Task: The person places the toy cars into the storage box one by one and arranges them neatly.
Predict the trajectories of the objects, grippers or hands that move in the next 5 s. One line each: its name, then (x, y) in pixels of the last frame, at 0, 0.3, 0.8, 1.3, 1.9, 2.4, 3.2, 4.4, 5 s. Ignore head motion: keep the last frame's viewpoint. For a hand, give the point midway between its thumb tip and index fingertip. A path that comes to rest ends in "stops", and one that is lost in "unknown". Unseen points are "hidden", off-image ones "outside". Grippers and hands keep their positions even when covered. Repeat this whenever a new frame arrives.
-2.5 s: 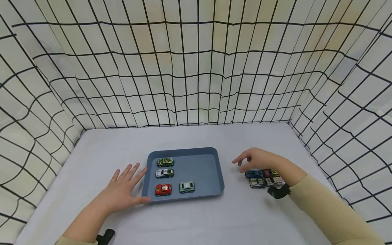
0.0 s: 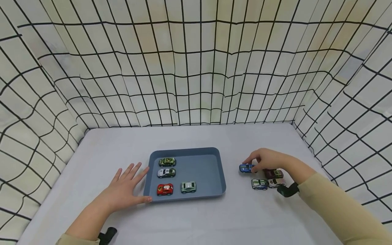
blue toy car: (247, 168) (243, 166) (231, 165) (212, 163) (192, 165) (190, 170) stops
right hand: (239, 167) (235, 165) (223, 164) (204, 162) (184, 163) (181, 168) (178, 168) (196, 161) (225, 167)

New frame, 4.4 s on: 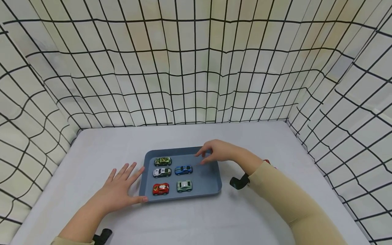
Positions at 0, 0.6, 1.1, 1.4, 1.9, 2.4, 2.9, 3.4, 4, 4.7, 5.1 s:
white and green striped toy car: (255, 182) (255, 182) (255, 182) (255, 182) (255, 180) (255, 180) (250, 172) (237, 162) (208, 153) (189, 154) (189, 158)
right hand: (192, 160) (221, 165) (240, 169) (243, 175) (245, 181) (245, 180) (240, 172) (228, 163) (199, 154) (180, 155) (179, 159)

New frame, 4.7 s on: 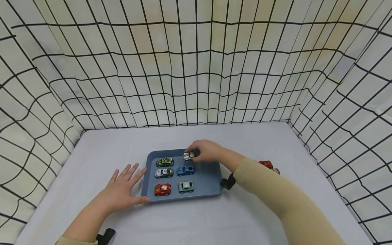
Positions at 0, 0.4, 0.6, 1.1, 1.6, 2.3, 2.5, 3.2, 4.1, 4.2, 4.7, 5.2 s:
right hand: (182, 156) (181, 160) (180, 160) (178, 160) (177, 160) (186, 153) (195, 151) (231, 156) (254, 163) (255, 163) (254, 164) (252, 161)

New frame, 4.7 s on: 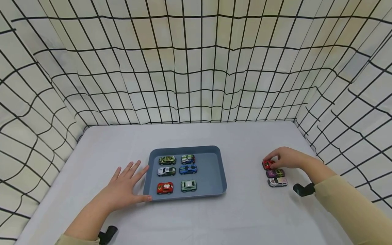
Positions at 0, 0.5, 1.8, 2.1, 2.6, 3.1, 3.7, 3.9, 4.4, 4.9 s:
dark red toy car: (269, 164) (267, 162) (218, 154) (211, 154) (208, 159) stops
right hand: (258, 164) (256, 161) (207, 153) (200, 154) (197, 159) (197, 159) (196, 157) (197, 156) (204, 154) (225, 157)

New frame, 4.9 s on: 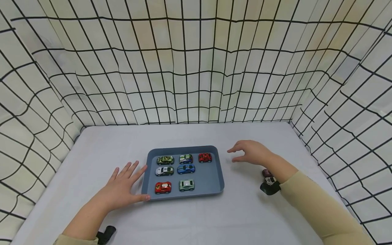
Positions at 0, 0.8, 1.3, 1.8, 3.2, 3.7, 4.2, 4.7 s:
purple and green toy car: (269, 173) (269, 173) (271, 171) (270, 170) (242, 160) (218, 162) (208, 163) (208, 166)
right hand: (222, 157) (258, 168) (260, 172) (259, 171) (232, 161) (208, 162) (197, 164) (197, 167)

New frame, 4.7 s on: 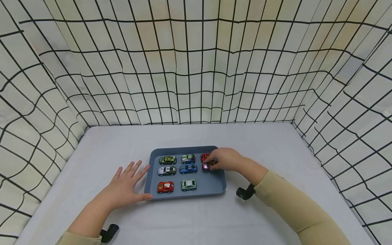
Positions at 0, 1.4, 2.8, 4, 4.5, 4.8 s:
white and pink toy car: (276, 181) (276, 181) (276, 181) (276, 181) (271, 179) (264, 175)
right hand: (200, 167) (199, 165) (246, 171) (265, 182) (261, 179) (255, 174)

